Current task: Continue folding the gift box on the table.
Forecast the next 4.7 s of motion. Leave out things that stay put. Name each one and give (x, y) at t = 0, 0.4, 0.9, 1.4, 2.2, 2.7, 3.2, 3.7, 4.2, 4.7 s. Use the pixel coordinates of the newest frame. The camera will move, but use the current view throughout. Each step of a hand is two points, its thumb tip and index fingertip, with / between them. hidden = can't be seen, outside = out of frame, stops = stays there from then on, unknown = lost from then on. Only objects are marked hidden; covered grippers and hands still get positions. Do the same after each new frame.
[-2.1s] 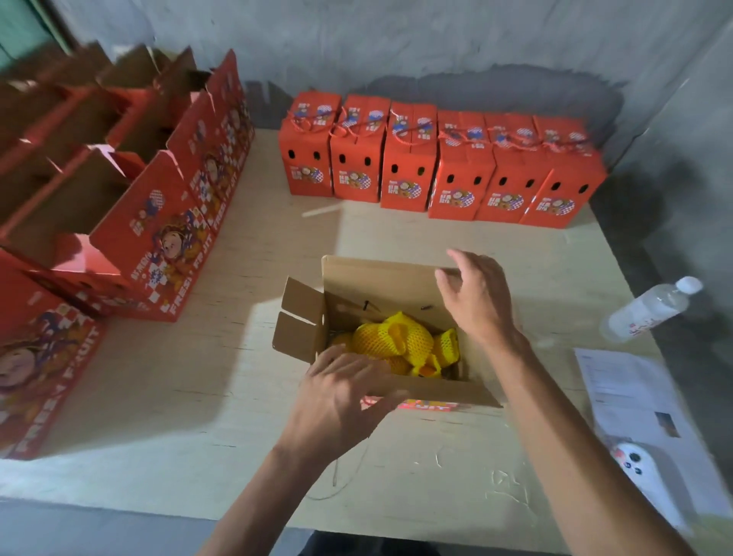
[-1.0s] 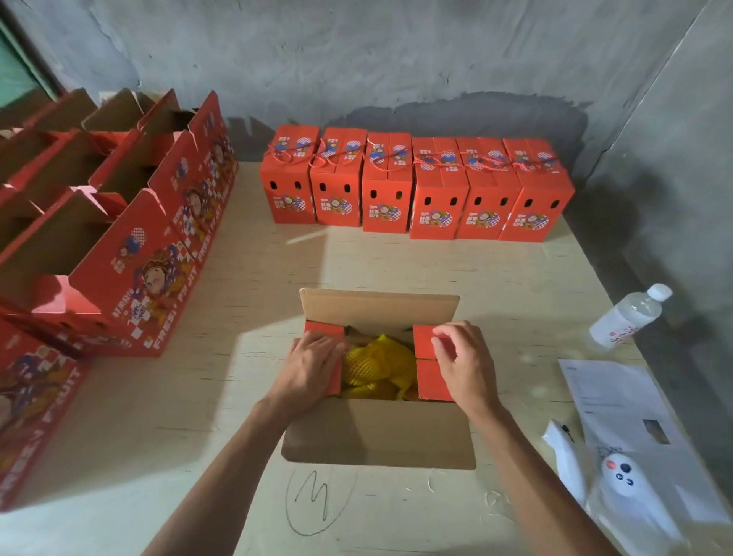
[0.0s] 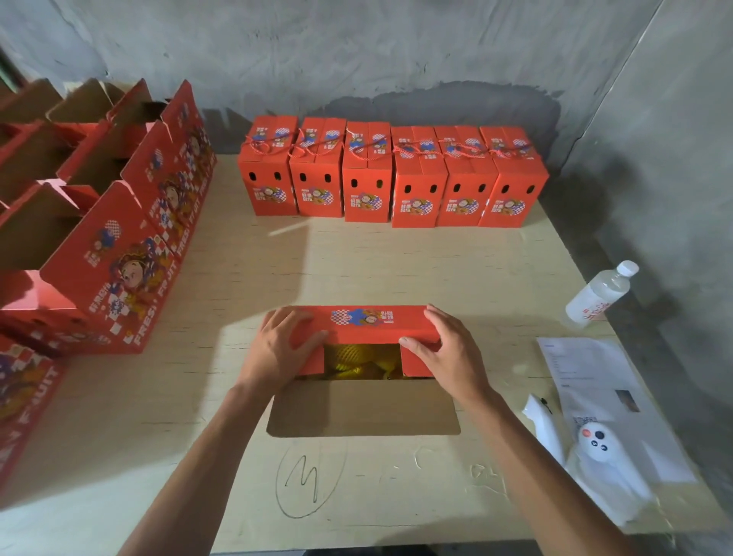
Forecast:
left hand: (327, 333)/(312, 316) (316, 332)/(315, 313) (304, 345)/(311, 333) (269, 357)/(300, 341) (317, 342)/(284, 319) (363, 338)/(355, 335) (358, 336)/(353, 339) (325, 338)/(320, 340) (321, 330)/(302, 325) (314, 332)/(303, 326)
right hand: (405, 339)/(428, 310) (409, 339)/(429, 318) (427, 340)/(429, 325) (434, 348)/(429, 340) (425, 342)/(443, 317) (384, 330)/(394, 332) (389, 328)/(400, 340) (395, 334)/(405, 341) (402, 331)/(431, 309) (406, 327)/(429, 308)

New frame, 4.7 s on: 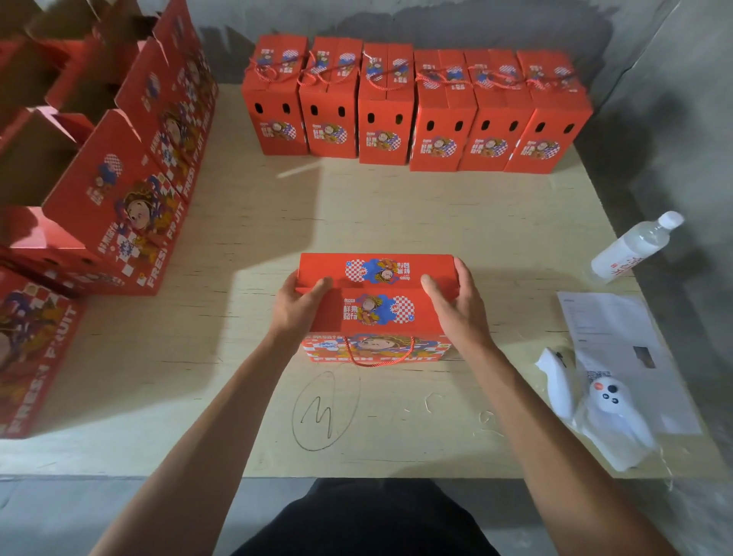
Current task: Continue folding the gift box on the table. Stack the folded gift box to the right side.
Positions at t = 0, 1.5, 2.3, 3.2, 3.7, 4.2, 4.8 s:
red fruit gift box: (378, 307) (375, 308) (377, 308) (278, 298) (273, 305) (253, 272) (228, 160)
left hand: (329, 280)/(317, 273) (335, 281)/(323, 294) (325, 282)/(325, 300) (250, 252)/(240, 292) (235, 207)/(247, 226) (187, 123)/(191, 162) (167, 106)/(152, 98)
right hand: (426, 277)/(451, 258) (435, 274)/(442, 292) (428, 275)/(441, 292) (290, 304)/(309, 316) (263, 262)/(254, 263) (207, 172)/(189, 176) (163, 56)/(159, 65)

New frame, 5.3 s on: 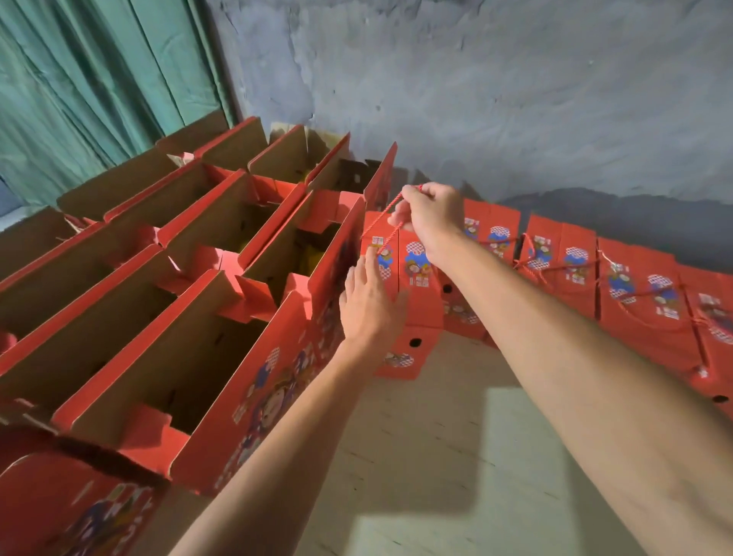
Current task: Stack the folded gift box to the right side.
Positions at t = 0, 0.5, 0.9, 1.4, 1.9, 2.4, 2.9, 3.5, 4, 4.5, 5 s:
red fruit gift box: (403, 292) (413, 258) (419, 250) stops
red fruit gift box: (200, 384) (200, 384) (200, 384) (200, 384) (213, 374) (226, 394) (306, 483) outside outside outside outside
left hand: (405, 281)/(368, 246) (412, 249)/(386, 217) (421, 228)/(410, 218) (381, 249)/(387, 238) (252, 407)/(223, 377) (238, 441)/(234, 442) outside outside outside outside outside
right hand: (410, 199)/(403, 209) (421, 180)/(420, 183) (433, 187)/(426, 187) (385, 227)/(395, 225) (245, 388)/(277, 365) (245, 435)/(255, 419) outside outside outside outside outside

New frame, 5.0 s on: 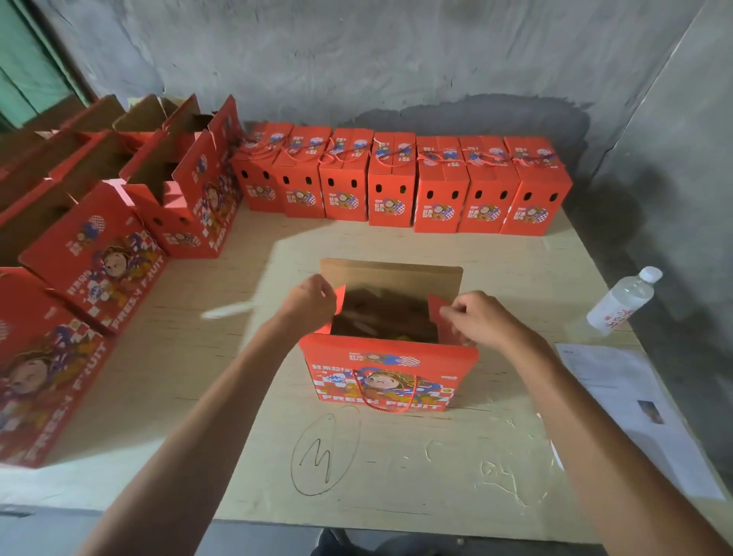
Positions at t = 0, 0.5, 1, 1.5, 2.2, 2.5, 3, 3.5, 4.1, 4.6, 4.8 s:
left hand: (326, 295)/(327, 297) (357, 339)/(345, 344) (344, 328)/(343, 334) (336, 302)/(351, 299) (328, 307)/(316, 297) (328, 314)/(331, 296) (329, 328)/(333, 318) (337, 328)/(325, 318) (336, 319)/(334, 328) (355, 351)/(314, 307) (356, 339)/(313, 305)
right hand: (441, 312)/(453, 330) (432, 324)/(445, 336) (439, 330)/(447, 341) (442, 326)/(465, 296) (432, 311)/(451, 300) (428, 320)/(451, 304) (427, 335)/(442, 314) (444, 322)/(447, 311) (441, 324)/(456, 315) stops

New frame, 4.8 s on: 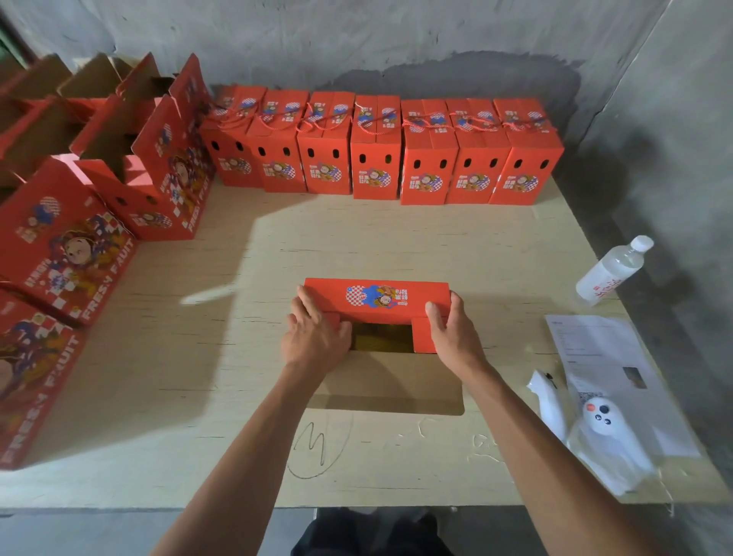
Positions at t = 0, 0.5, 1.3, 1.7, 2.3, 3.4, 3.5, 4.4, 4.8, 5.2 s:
red fruit gift box: (378, 337) (379, 334) (348, 316) (349, 335) (357, 344) stops
left hand: (345, 322)/(298, 289) (350, 314)/(311, 273) (330, 304)/(283, 302) (357, 332)/(293, 319) (362, 343)/(334, 303) (345, 293)/(343, 294) (343, 295)/(345, 292) (345, 291)/(339, 280) (352, 280)/(344, 281) (349, 282)/(335, 269)
right hand: (432, 302)/(447, 293) (431, 303)/(443, 302) (424, 283)/(417, 282) (361, 294)/(359, 279) (350, 316)/(367, 275) (361, 312)/(368, 285) (360, 309)/(368, 284) (363, 311)/(371, 286) (368, 322)/(371, 284) (377, 358)/(382, 311)

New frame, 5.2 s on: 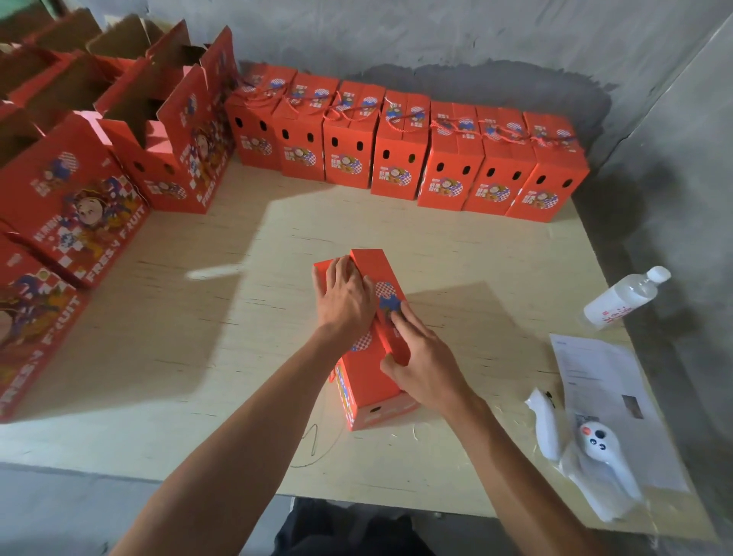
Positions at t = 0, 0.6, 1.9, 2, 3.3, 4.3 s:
red fruit gift box: (369, 340) (367, 340) (369, 339) (370, 340) (368, 357) (440, 284)
left hand: (364, 276)/(350, 262) (363, 275)/(347, 258) (370, 289)/(324, 284) (370, 293)/(335, 293) (345, 235)/(351, 265) (456, 173)/(425, 158)
right hand: (384, 356)/(394, 309) (387, 351)/(386, 315) (391, 339)/(420, 314) (393, 341)/(412, 340) (347, 254)/(358, 246) (473, 153)/(486, 133)

